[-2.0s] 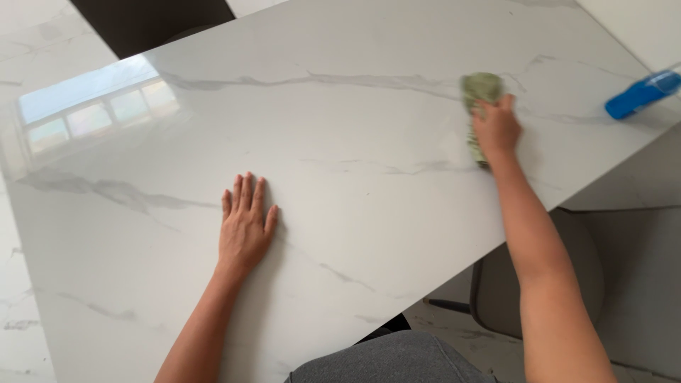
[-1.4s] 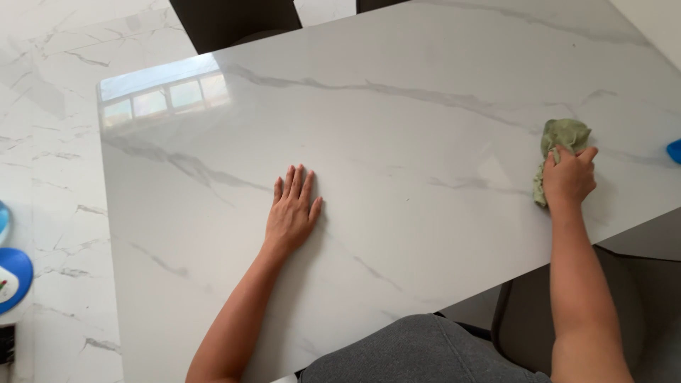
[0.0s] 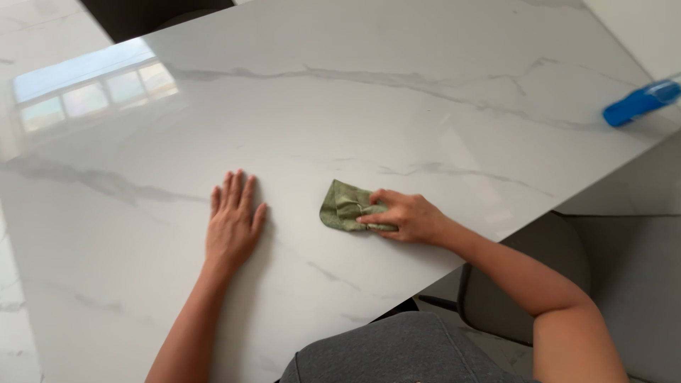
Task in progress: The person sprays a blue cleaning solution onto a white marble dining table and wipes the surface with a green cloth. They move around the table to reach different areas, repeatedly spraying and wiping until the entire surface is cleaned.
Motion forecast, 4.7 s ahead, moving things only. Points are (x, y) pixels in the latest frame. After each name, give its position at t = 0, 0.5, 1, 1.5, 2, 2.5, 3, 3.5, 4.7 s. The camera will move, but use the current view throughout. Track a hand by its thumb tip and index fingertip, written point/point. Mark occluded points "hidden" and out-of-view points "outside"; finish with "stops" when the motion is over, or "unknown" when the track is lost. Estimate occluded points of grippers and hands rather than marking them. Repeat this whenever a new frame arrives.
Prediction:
green cloth: (353, 207) (473, 175) (560, 172) (428, 177) (358, 196) (298, 201) (179, 338) (156, 378) (228, 209)
left hand: (266, 206)/(253, 178) (264, 206)/(251, 177) (265, 204)/(252, 176) (265, 206)/(253, 178) (229, 218)/(218, 187) (100, 332)/(84, 309) outside outside (248, 205)/(201, 197)
right hand: (373, 230)/(364, 221) (475, 193)/(467, 177) (552, 174)/(558, 165) (426, 203)/(421, 188) (356, 198)/(353, 188) (302, 228)/(293, 211) (214, 362)/(181, 355) (186, 365)/outside (289, 179)/(280, 158)

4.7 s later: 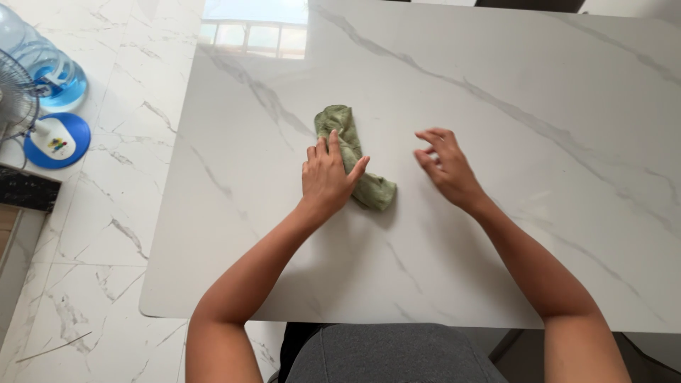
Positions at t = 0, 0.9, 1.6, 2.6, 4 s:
green cloth: (349, 154) (413, 135) (384, 142) (313, 133) (305, 103)
left hand: (368, 159)/(333, 134) (361, 120)/(363, 101) (179, 156)/(177, 147) (215, 159)/(208, 140) (313, 152)/(301, 127)
right hand: (417, 154)/(417, 134) (442, 115)/(448, 97) (373, 141)/(371, 118) (305, 135)/(298, 117) (295, 120)/(287, 100)

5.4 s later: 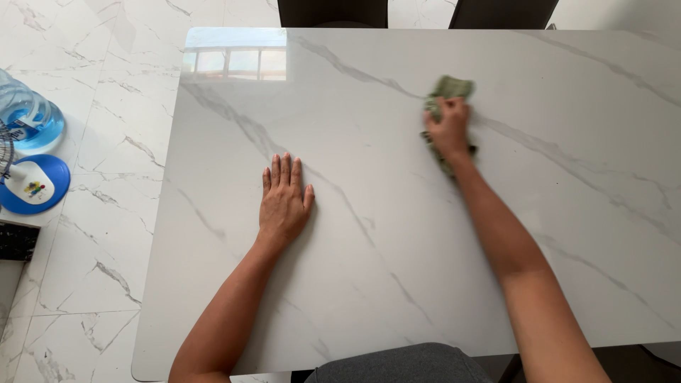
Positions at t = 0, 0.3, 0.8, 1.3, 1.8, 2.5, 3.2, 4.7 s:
green cloth: (447, 115) (360, 123) (313, 148) (404, 123) (522, 132) (566, 159) (679, 203) (668, 127)
left hand: (309, 187)/(297, 161) (309, 187)/(297, 159) (308, 189)/(289, 152) (309, 187)/(292, 158) (309, 186)/(293, 157) (307, 191)/(293, 161) (298, 184)/(296, 160) (453, 175)/(437, 149)
right hand: (426, 115)/(436, 104) (346, 141)/(347, 119) (312, 167)/(301, 141) (396, 123)/(393, 102) (513, 125)/(524, 109) (558, 156)/(567, 134) (670, 199)/outside (659, 113)/(672, 104)

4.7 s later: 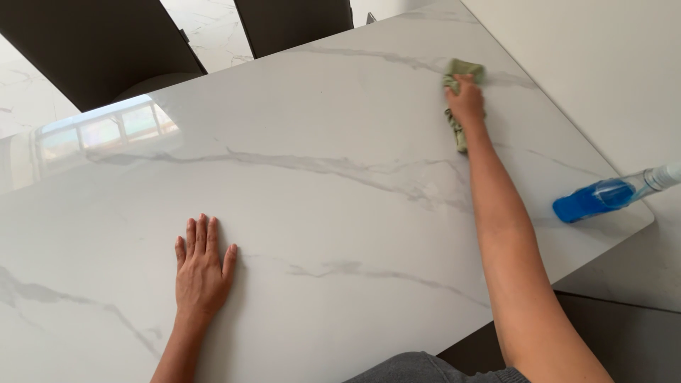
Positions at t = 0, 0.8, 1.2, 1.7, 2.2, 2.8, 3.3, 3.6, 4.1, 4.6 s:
green cloth: (461, 98) (285, 121) (299, 84) (406, 70) (326, 82) (239, 197) (237, 134) (237, 107) (317, 94) (330, 119)
right hand: (447, 88)/(456, 76) (274, 131)/(262, 112) (286, 80)/(280, 64) (399, 57)/(405, 45) (317, 90)/(314, 74) (255, 217)/(233, 204) (226, 140)/(212, 122) (219, 105)/(215, 88) (306, 87)/(315, 73) (318, 116)/(318, 100)

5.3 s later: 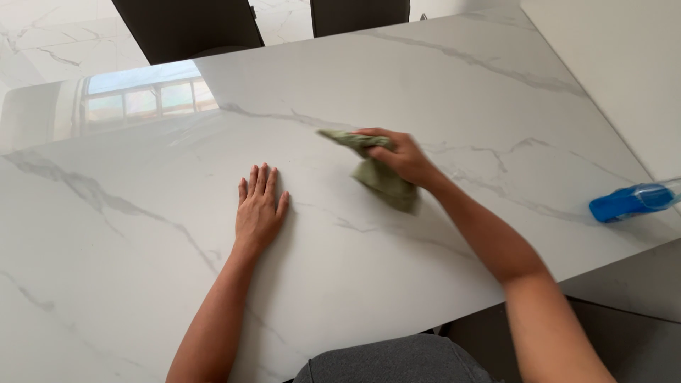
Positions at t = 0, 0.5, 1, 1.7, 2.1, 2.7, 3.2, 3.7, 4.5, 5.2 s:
green cloth: (375, 165) (352, 219) (384, 182) (450, 159) (383, 161) (349, 193) (471, 196) (482, 207) (540, 227) (541, 238)
blue spray bottle: (642, 200) (642, 200) (642, 200) (642, 200) (642, 200) (642, 200) (642, 200) (642, 200) (642, 200) (654, 175)
left hand: (287, 194)/(275, 170) (288, 193)/(276, 170) (289, 192)/(277, 170) (288, 194)/(276, 171) (290, 197)/(277, 172) (288, 192)/(276, 172) (289, 192)/(278, 174) (288, 192)/(278, 172) (466, 162)/(482, 141) outside/(664, 146)
right hand: (369, 151)/(356, 132) (335, 246)/(322, 226) (370, 195)/(371, 176) (428, 153)/(432, 141) (357, 157)/(357, 145) (341, 218)/(328, 202) (460, 196)/(457, 178) (463, 226)/(462, 208) (528, 236)/(530, 216) (530, 233)/(530, 215)

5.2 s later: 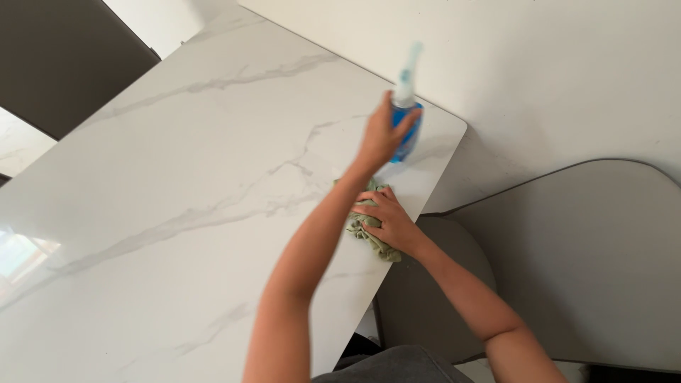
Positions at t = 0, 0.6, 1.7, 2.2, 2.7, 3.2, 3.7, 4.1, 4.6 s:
green cloth: (371, 221) (399, 138) (305, 214) (336, 138) (408, 129) (456, 165) (358, 188) (229, 252) (176, 332)
blue spray bottle: (405, 119) (240, 207) (139, 381) (183, 342) (190, 353) (166, 378) outside outside outside
left hand: (425, 112)/(396, 91) (249, 187)/(242, 188) (123, 375)/(126, 372) (175, 337)/(181, 335) (186, 351)/(190, 351) (155, 376)/(157, 374) outside outside outside
right hand: (362, 221)/(350, 209) (392, 140)/(385, 126) (298, 234)/(274, 238) (330, 138)/(313, 125) (403, 118)/(400, 106) (459, 154)/(457, 140) (351, 163)/(340, 147) (213, 244)/(188, 235) (184, 358)/outside

